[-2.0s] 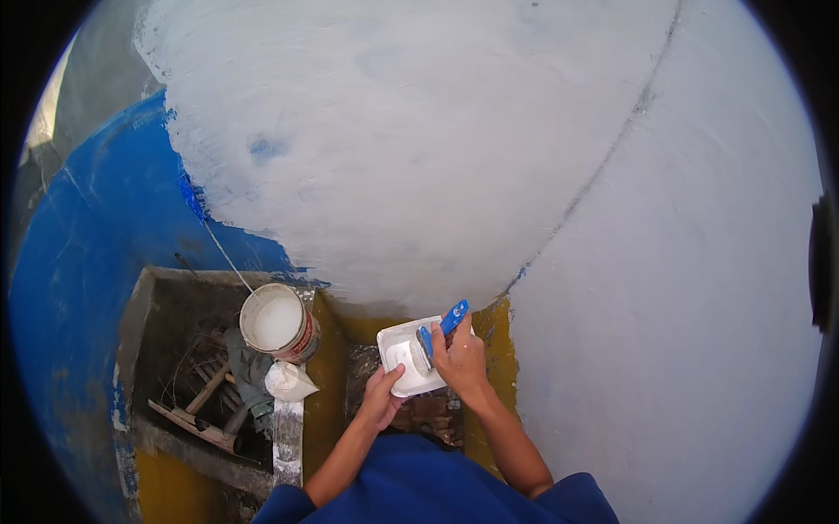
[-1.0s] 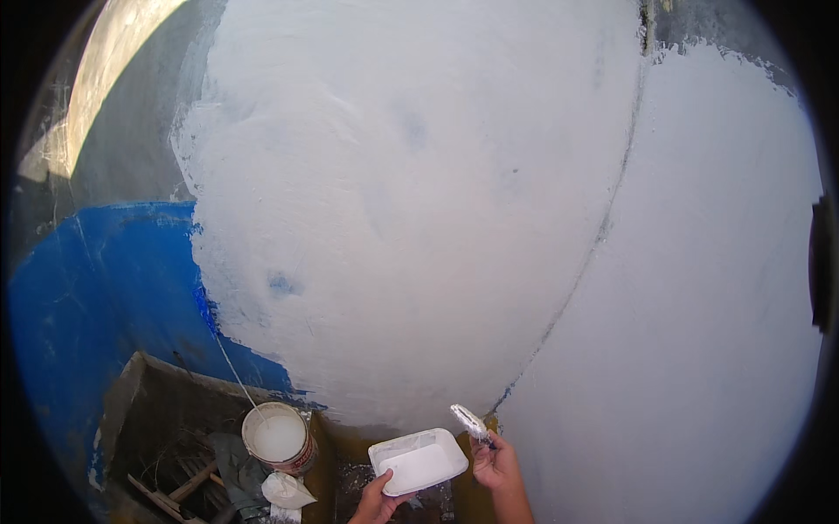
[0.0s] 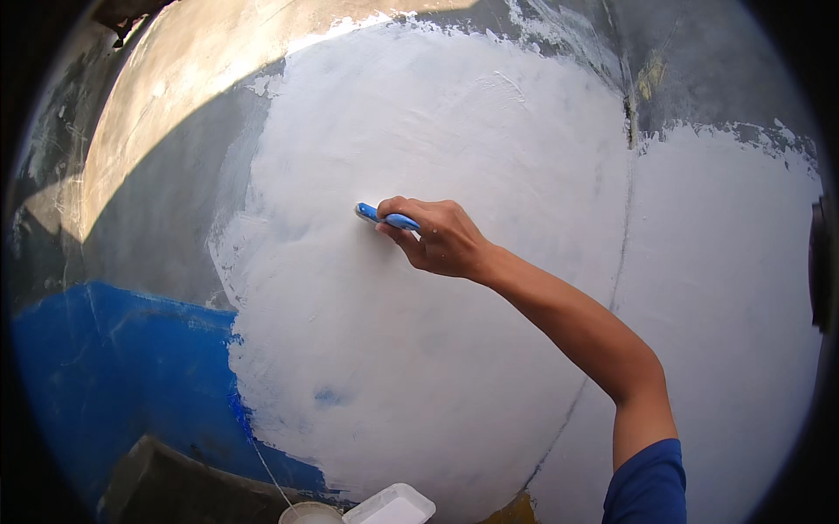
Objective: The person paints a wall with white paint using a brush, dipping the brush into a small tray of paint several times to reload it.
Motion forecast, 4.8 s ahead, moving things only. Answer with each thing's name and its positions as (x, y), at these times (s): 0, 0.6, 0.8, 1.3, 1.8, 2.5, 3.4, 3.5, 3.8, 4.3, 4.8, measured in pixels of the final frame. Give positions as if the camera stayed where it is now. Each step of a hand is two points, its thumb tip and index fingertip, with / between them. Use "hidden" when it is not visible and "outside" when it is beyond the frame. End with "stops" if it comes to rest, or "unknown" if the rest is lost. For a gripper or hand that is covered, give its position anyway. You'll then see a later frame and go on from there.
blue-handled paintbrush: (379, 216) (449, 110) (343, 222) (500, 148) (590, 137) (553, 72) (346, 205) (314, 363) (430, 137) (407, 415) (478, 465)
small white plastic paint tray: (391, 511) (398, 509) (402, 507) (397, 515) (418, 519) (415, 517) (403, 513) (414, 509) (417, 513) (428, 517) outside
left hand: outside/(378, 521) outside/(382, 523) outside/(389, 522) outside outside outside outside outside outside outside outside
right hand: (396, 212)/(398, 205) (456, 121)/(449, 107) (351, 230)/(357, 221) (502, 161)/(499, 150) (589, 139)/(591, 136) (549, 80)/(550, 74) (347, 213)/(342, 208) (320, 354)/(313, 349) (430, 129)/(433, 128) (417, 427)/(411, 418) (560, 513)/(552, 513)

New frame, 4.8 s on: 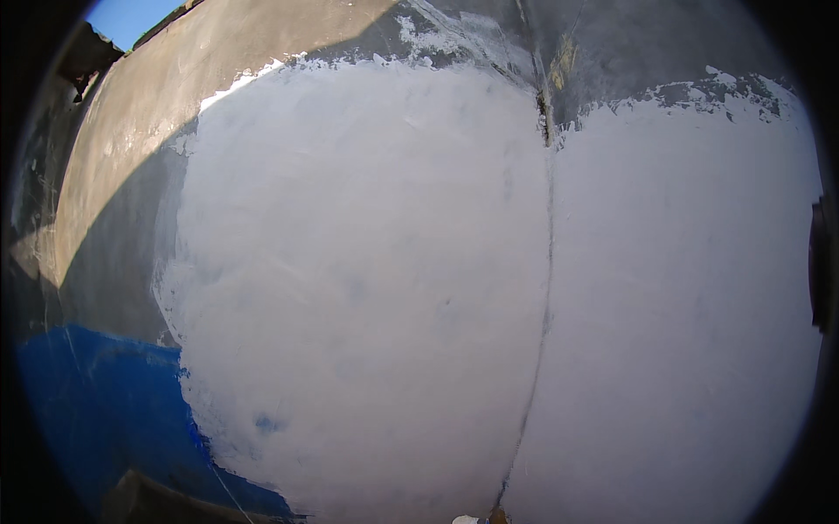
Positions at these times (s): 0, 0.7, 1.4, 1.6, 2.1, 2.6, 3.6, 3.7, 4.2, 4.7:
blue-handled paintbrush: (396, 489) outside outside outside outside outside (164, 143) (163, 147) (146, 174) (129, 342)
right hand: outside outside/(512, 523) outside outside outside outside (169, 144)/(165, 139) (169, 140)/(167, 136) (142, 177)/(150, 171) (135, 346)/(135, 340)

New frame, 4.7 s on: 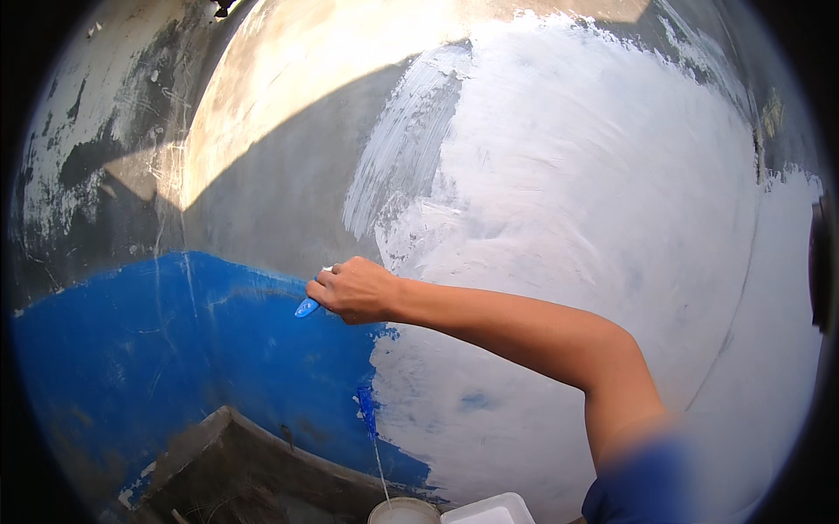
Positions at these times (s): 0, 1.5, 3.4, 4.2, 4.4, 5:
blue-handled paintbrush: (316, 293) (300, 355) (542, 521) (550, 523) (550, 511) (382, 278)
small white plastic paint tray: (486, 516) outside outside outside outside outside
right hand: (326, 300)/(327, 292) (318, 365)/(319, 359) (547, 515)/(548, 514) (571, 512)/(564, 517) (567, 500)/(564, 503) (373, 296)/(373, 289)

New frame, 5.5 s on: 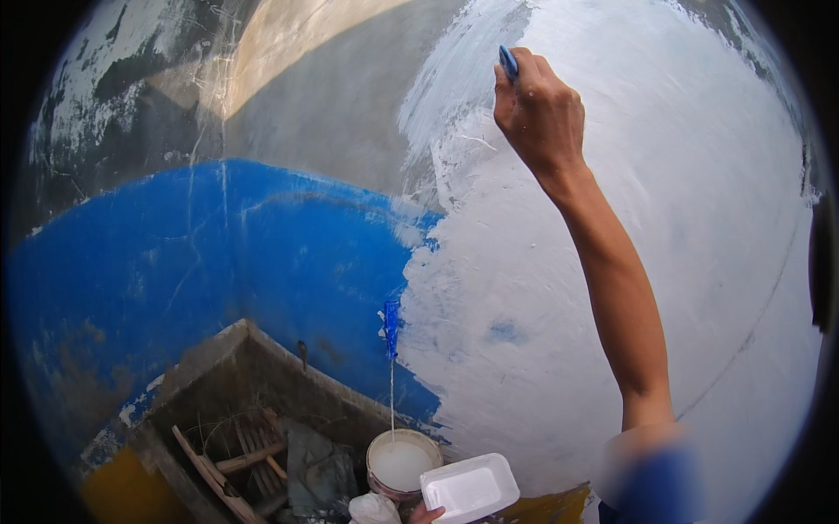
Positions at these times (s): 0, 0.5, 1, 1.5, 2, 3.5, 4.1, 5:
blue-handled paintbrush: (507, 68) (383, 216) (362, 295) (380, 171) (470, 110) (526, 486) (527, 492) (445, 168)
small white plastic paint tray: (469, 489) (470, 489) (474, 488) (465, 495) (475, 496) (483, 496) (476, 496) (442, 492)
left hand: (443, 509)/(446, 494) (444, 508)/(448, 495) (446, 505)/(452, 493) (442, 512)/(446, 498) (449, 514)/(452, 500) (458, 515)/(460, 495) (449, 513)/(452, 493) (419, 512)/(421, 497)
right hand: (486, 88)/(492, 83) (401, 222)/(400, 218) (357, 289)/(357, 285) (364, 189)/(373, 184) (451, 133)/(453, 132) (543, 475)/(539, 476) (549, 483)/(542, 486) (439, 186)/(439, 177)

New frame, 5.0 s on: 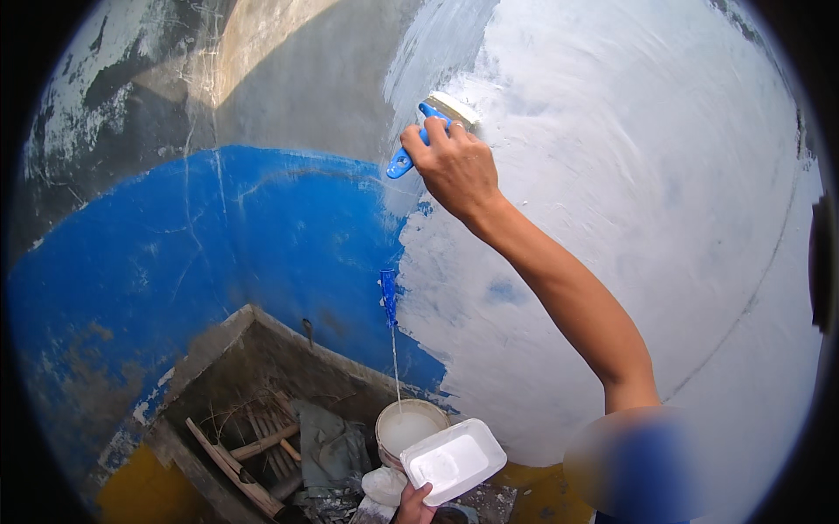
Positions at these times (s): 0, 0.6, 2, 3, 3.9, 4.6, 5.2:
blue-handled paintbrush: (431, 131) (465, 90) (492, 102) (405, 135) (355, 228) (349, 224) (459, 118)
small white plastic paint tray: (452, 461) (455, 457) (459, 463) (432, 457) (452, 454) (448, 450) (464, 452)
left hand: (431, 483)/(433, 467) (432, 481)/(432, 464) (435, 485)/(438, 470) (415, 482)/(413, 465) (429, 477)/(433, 464) (426, 476)/(428, 461) (442, 473)/(445, 458)
right hand: (428, 149)/(426, 141) (448, 113)/(449, 109) (486, 117)/(487, 113) (391, 144)/(395, 142) (355, 227)/(356, 223) (342, 232)/(345, 227) (443, 131)/(448, 131)

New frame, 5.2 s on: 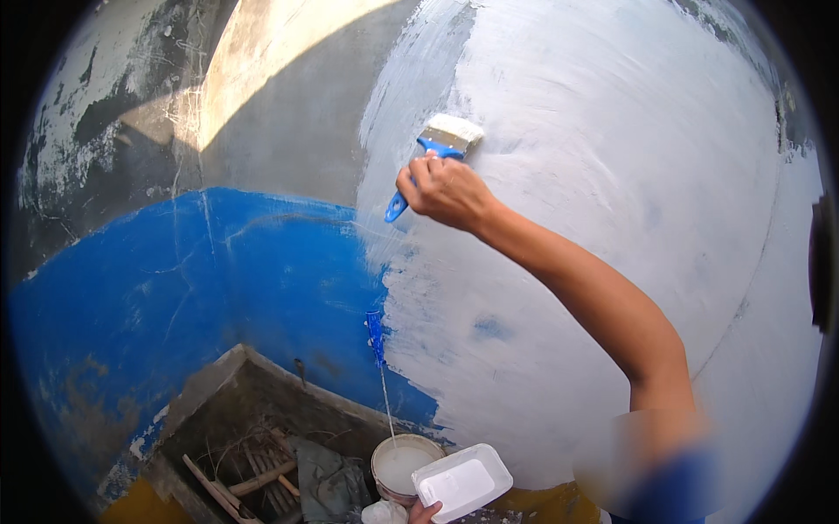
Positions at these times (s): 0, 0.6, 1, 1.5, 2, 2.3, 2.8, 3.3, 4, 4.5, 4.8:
blue-handled paintbrush: (434, 160) (453, 65) (493, 386) (482, 476) (513, 464) (515, 465) (523, 443) (474, 63) (459, 72) (425, 57) (438, 100)
small white plastic paint tray: (461, 483) (462, 483) (461, 481) (474, 482) (471, 482) (470, 482) (468, 484) (449, 477) (450, 473) (445, 480) (444, 481)
right hand: (419, 174)/(423, 174) (462, 76)/(464, 76) (484, 391)/(490, 381) (488, 474)/(491, 470) (537, 451)/(532, 455) (536, 453)/(534, 458) (547, 429)/(541, 434) (475, 84)/(478, 79) (448, 84)/(448, 78) (420, 69)/(433, 70) (429, 110)/(435, 108)

